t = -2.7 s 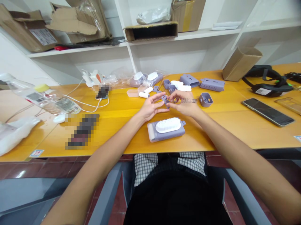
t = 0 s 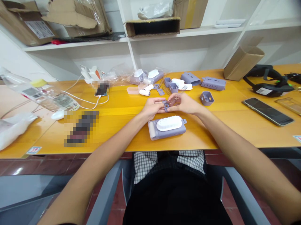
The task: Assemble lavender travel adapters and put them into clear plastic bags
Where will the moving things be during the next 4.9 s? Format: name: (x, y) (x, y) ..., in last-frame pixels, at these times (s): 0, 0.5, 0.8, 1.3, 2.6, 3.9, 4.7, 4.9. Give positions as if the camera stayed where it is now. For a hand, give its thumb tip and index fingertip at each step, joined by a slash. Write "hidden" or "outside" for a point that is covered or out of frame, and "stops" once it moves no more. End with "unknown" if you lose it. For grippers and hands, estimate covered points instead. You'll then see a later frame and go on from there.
metal coil spring: (175, 102) (182, 101) (181, 101) (181, 99) (180, 96) (169, 99) (168, 101) (167, 102)

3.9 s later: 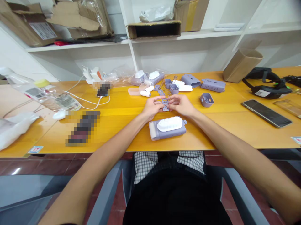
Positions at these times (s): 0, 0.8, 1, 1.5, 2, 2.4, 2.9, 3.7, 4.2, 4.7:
metal coil spring: (170, 100) (169, 102) (168, 103) (169, 104) (169, 102) (168, 102) (167, 101) (169, 104) (170, 105) (176, 105)
left hand: (167, 106)/(166, 97) (167, 111)/(169, 102) (167, 111)/(169, 103) (167, 113)/(170, 105) (167, 113)/(170, 107) (167, 113)/(170, 107) (166, 113)/(169, 106) (167, 113)/(170, 104) (166, 113)/(169, 105) (166, 111)/(167, 104)
right hand: (164, 108)/(167, 101) (167, 111)/(165, 107) (167, 112)/(165, 107) (168, 112)/(167, 108) (168, 113)/(166, 108) (167, 112)/(165, 107) (168, 112)/(164, 108) (170, 112)/(165, 106) (168, 111)/(165, 108) (170, 114)/(164, 108)

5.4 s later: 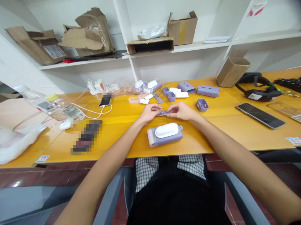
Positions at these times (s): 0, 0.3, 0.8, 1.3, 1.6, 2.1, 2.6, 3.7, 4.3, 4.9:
metal coil spring: (169, 109) (168, 107) (167, 106) (167, 106) (167, 106) (167, 106) (166, 105) (178, 107) (176, 109) (176, 109)
hollow lavender end cap: (202, 105) (202, 105) (202, 105) (202, 105) (202, 105) (202, 105) (202, 103) (193, 103) (187, 106) (186, 106)
left hand: (162, 113)/(161, 109) (161, 115)/(164, 111) (160, 114)/(162, 111) (158, 117)/(159, 110) (160, 117)/(159, 109) (160, 115)/(160, 108) (167, 114)/(167, 110) (168, 113)/(163, 115) (170, 114)/(165, 117) (171, 114)/(165, 116)
right hand: (166, 117)/(166, 114) (171, 115)/(169, 113) (173, 115)/(168, 113) (179, 118)/(178, 109) unknown

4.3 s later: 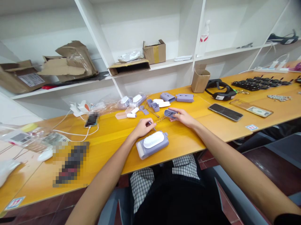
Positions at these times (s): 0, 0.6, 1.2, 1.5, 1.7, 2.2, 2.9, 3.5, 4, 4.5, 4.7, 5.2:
lavender body with white oval brush: (152, 144) (152, 144) (152, 144) (152, 144) (152, 144) (152, 144) (152, 144) (156, 143) (143, 135) (144, 132) (146, 133) (149, 137)
small flat lavender plate: (150, 124) (151, 124) (152, 125) (153, 124) (153, 123) (151, 124) (151, 128) (159, 117) (158, 119) (159, 126) (162, 130) (165, 131)
metal coil spring: (160, 119) (160, 119) (160, 121) (159, 119) (159, 119) (159, 120) (159, 123) (168, 113) (166, 116) (166, 121) (168, 123) (169, 122)
hollow lavender end cap: (170, 114) (169, 114) (168, 115) (168, 116) (167, 115) (169, 115) (169, 115) (179, 109) (178, 114) (176, 116) (176, 116) (178, 114)
left hand: (156, 124)/(152, 127) (157, 124)/(153, 127) (158, 125)/(154, 127) (157, 123)/(157, 120) (158, 124)/(158, 121) (154, 118)/(154, 118) (152, 115)/(155, 117) (160, 160)/(162, 131) (143, 143)/(139, 129) (145, 140)/(138, 127) (147, 142)/(140, 128) (149, 146)/(145, 130)
right hand: (172, 116)/(167, 109) (173, 121)/(165, 109) (170, 123)/(165, 109) (168, 124)/(164, 110) (167, 122)/(163, 110) (168, 123)/(170, 102) (166, 124)/(166, 111) (176, 110)/(178, 103) (174, 112)/(174, 108) (172, 114)/(171, 111) (172, 115)/(171, 111) (175, 110)/(174, 107)

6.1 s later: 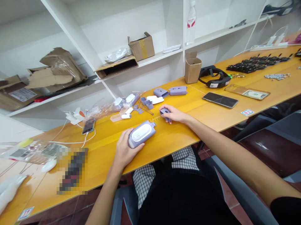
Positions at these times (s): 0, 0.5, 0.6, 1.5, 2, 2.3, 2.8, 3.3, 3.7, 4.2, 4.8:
lavender body with white oval brush: (142, 134) (141, 133) (141, 133) (137, 132) (138, 132) (139, 132) (141, 133) (148, 137) stops
hollow lavender end cap: (165, 112) (167, 109) (166, 110) (168, 116) (169, 110) (169, 110) (162, 117) (164, 125) (165, 126) (165, 127) (163, 129)
left hand: (142, 142)/(134, 129) (141, 142)/(134, 129) (141, 142)/(134, 129) (139, 140)/(130, 128) (139, 140)/(130, 128) (140, 141)/(131, 128) (142, 142)/(135, 129) (149, 147)/(142, 133) stops
right hand: (162, 117)/(160, 111) (165, 115)/(162, 108) (164, 116)/(161, 109) (167, 116)/(160, 109) (168, 110)/(164, 104) (168, 109)/(164, 104) (160, 125)/(155, 116) (160, 122)/(156, 119) (160, 121)/(159, 121) (161, 123)/(158, 121) (157, 126)/(157, 123)

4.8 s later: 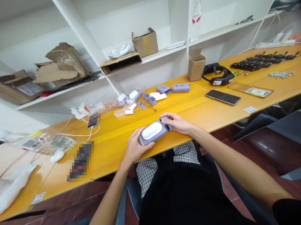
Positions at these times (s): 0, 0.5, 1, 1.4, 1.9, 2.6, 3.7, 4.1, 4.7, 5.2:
lavender body with white oval brush: (152, 133) (153, 132) (152, 131) (152, 131) (153, 132) (151, 132) (153, 136) (153, 136) (153, 134) (156, 127)
right hand: (161, 121)/(161, 118) (160, 122)/(161, 119) (162, 117)/(164, 115) (162, 118)/(165, 116) (163, 123)/(165, 117) (166, 138)/(158, 119) (168, 142)/(157, 126) (168, 142)/(157, 126) (164, 142)/(158, 123) (167, 132)/(162, 118)

